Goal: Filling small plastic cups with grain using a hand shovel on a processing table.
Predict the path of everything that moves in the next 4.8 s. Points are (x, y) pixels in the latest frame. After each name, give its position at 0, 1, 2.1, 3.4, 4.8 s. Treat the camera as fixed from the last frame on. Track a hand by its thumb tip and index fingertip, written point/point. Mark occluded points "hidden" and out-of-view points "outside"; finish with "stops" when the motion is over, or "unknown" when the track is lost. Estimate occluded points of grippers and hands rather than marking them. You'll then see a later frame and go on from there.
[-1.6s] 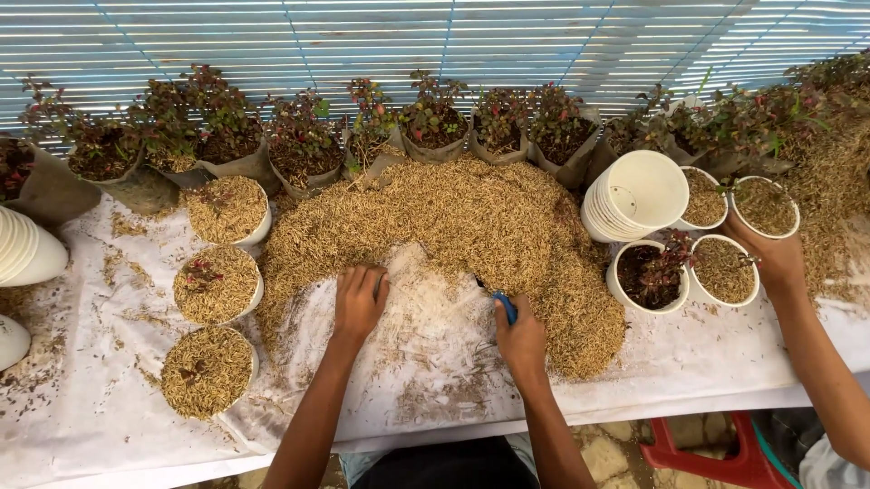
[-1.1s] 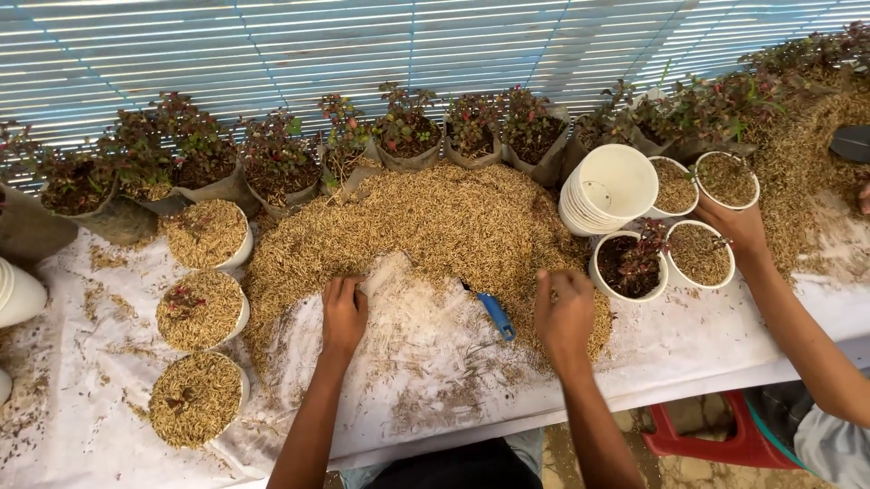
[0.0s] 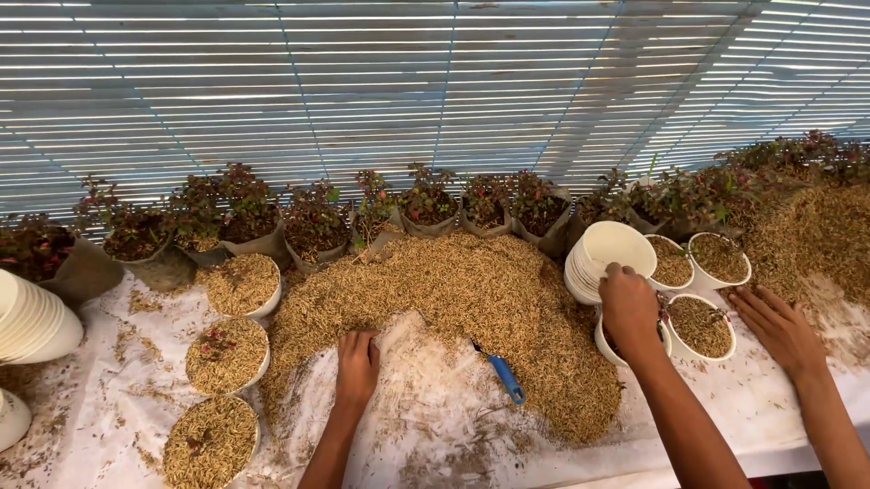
white plastic cup: (617, 253) (422, 341) (432, 323) stops
black hand shovel with blue handle: (491, 360) (491, 360) (487, 357) (482, 324) (494, 365)
left hand: (374, 344)/(379, 333) (380, 342)/(375, 328) (448, 357)/(400, 298) stops
right hand: (610, 283)/(613, 288) (442, 376)/(439, 365) (494, 368)/(509, 364) (500, 360)/(507, 356) (510, 389)/(514, 377)

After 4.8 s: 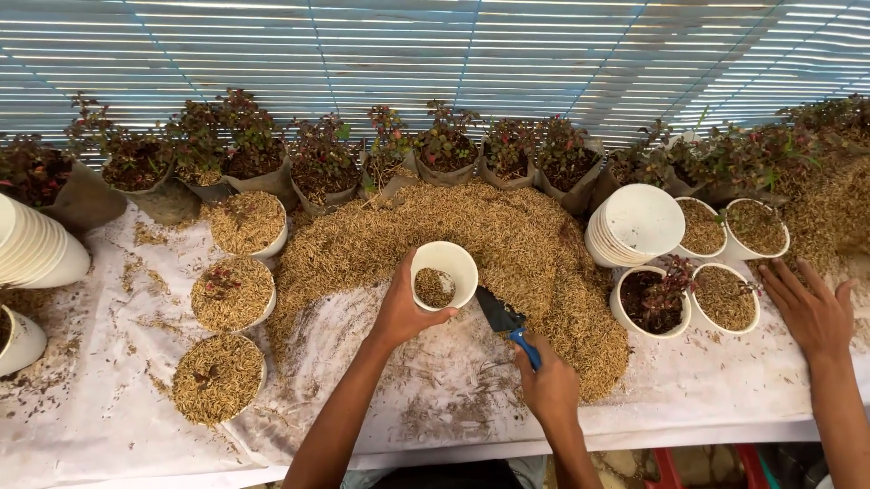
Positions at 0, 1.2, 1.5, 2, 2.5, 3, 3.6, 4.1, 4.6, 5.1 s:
black hand shovel with blue handle: (507, 325) (488, 261) (505, 261) (491, 278) (486, 279) (476, 281) (470, 270) (478, 281) stops
right hand: (521, 349)/(526, 337) (500, 298)/(487, 290) (473, 293)/(483, 269) (460, 305)/(472, 277) (477, 286)/(475, 280) (468, 289)/(471, 279) (458, 277)/(464, 257) (454, 292)/(463, 270) (456, 289)/(459, 278) (461, 282)/(463, 273)

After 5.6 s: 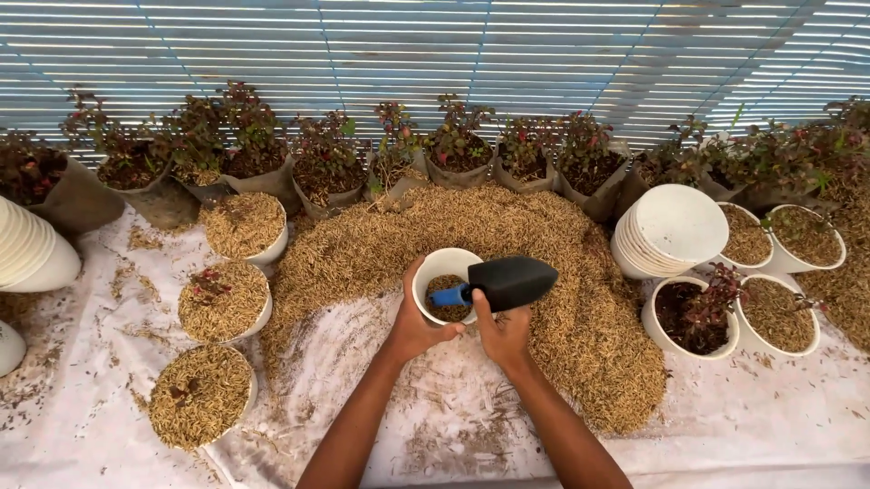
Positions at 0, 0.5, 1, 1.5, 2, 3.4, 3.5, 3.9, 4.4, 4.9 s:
black hand shovel with blue handle: (496, 285) (498, 281) (483, 284) (498, 276) (510, 276) (499, 282) (493, 282) (480, 296) (492, 282) (492, 283)
right hand: (473, 290)/(472, 281) (477, 289)/(473, 280) (462, 297)/(463, 285) (479, 288)/(480, 280) (489, 282)/(489, 281) (481, 296)/(480, 291) (471, 296)/(471, 292) (460, 296)/(470, 281) (467, 289)/(472, 282) (466, 292)/(468, 285)

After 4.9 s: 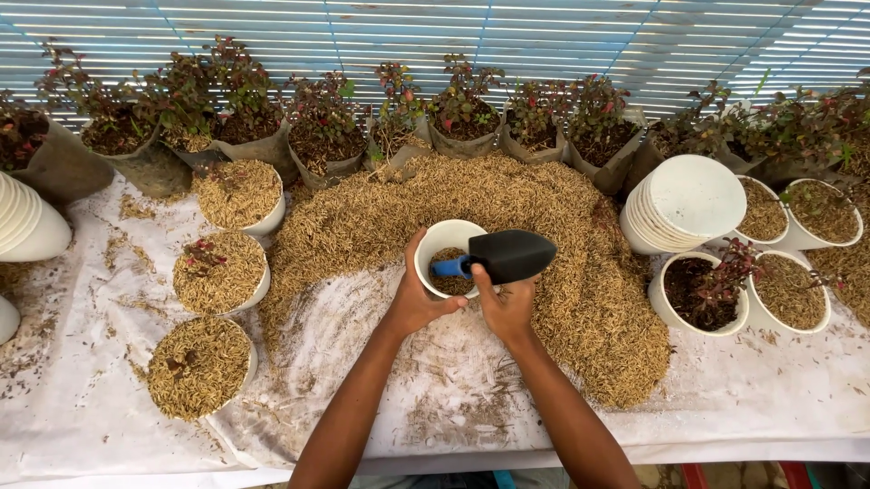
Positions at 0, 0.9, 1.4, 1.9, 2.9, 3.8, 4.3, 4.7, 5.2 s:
right hand: (471, 266)/(472, 259) (479, 266)/(479, 258) (477, 261)/(480, 251) (492, 260)/(492, 258) (478, 273)/(475, 267) (488, 262)/(489, 260) (484, 264)/(480, 265) (482, 261)/(479, 262) (473, 269)/(473, 264)

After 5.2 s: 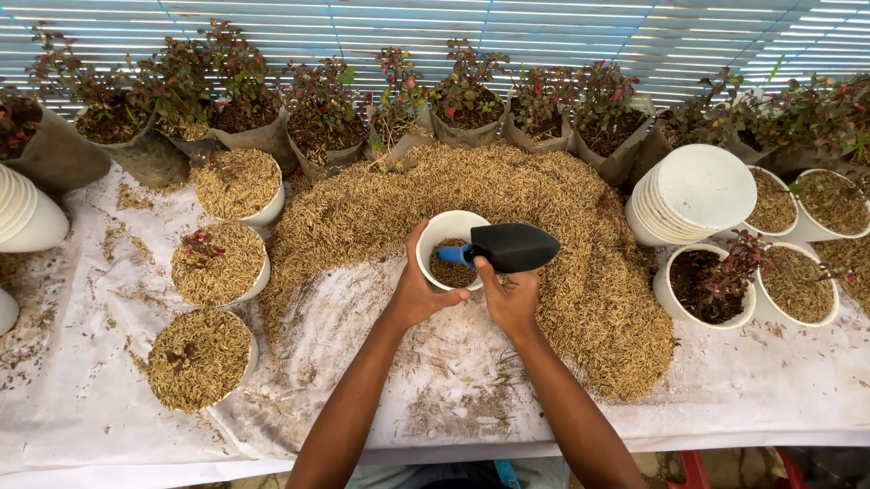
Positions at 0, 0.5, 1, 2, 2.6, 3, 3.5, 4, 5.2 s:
black hand shovel with blue handle: (500, 249) (506, 247) (514, 242) (501, 254) (506, 249) (518, 243) (505, 247) stops
right hand: (476, 261)/(476, 256) (487, 256)/(491, 250) (493, 251)/(495, 250) (480, 269)/(476, 268) (485, 258)/(486, 250) (499, 258)/(499, 251) (481, 260)/(484, 255) stops

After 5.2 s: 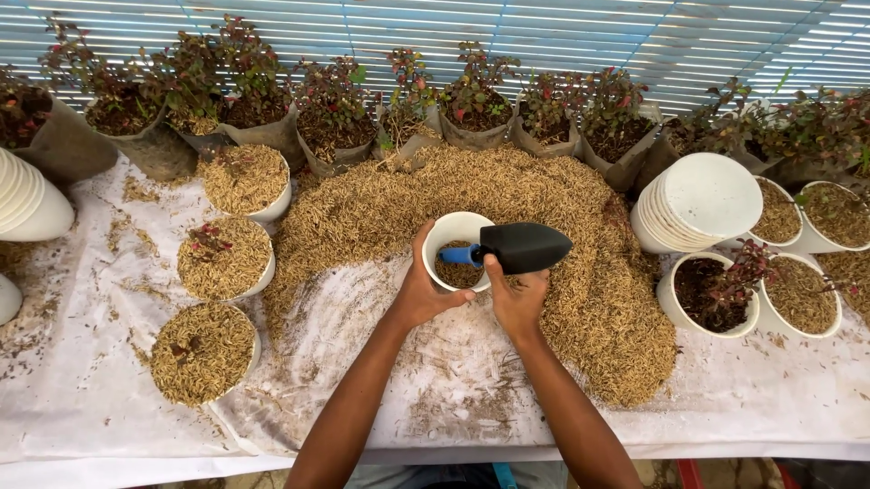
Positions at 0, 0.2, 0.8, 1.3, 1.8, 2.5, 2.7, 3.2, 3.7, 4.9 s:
black hand shovel with blue handle: (508, 249) (508, 247) (522, 245) (504, 254) (517, 254) (526, 246) (519, 251) (500, 254) (516, 250) (515, 252)
right hand: (490, 261)/(488, 259) (487, 260)/(485, 258) (507, 255)/(503, 255) (483, 266)/(482, 265) (499, 265)/(502, 257) (512, 256)/(509, 250) (503, 259)/(500, 255) (480, 270)/(479, 263) (498, 258)/(499, 250) (496, 264)/(492, 261)

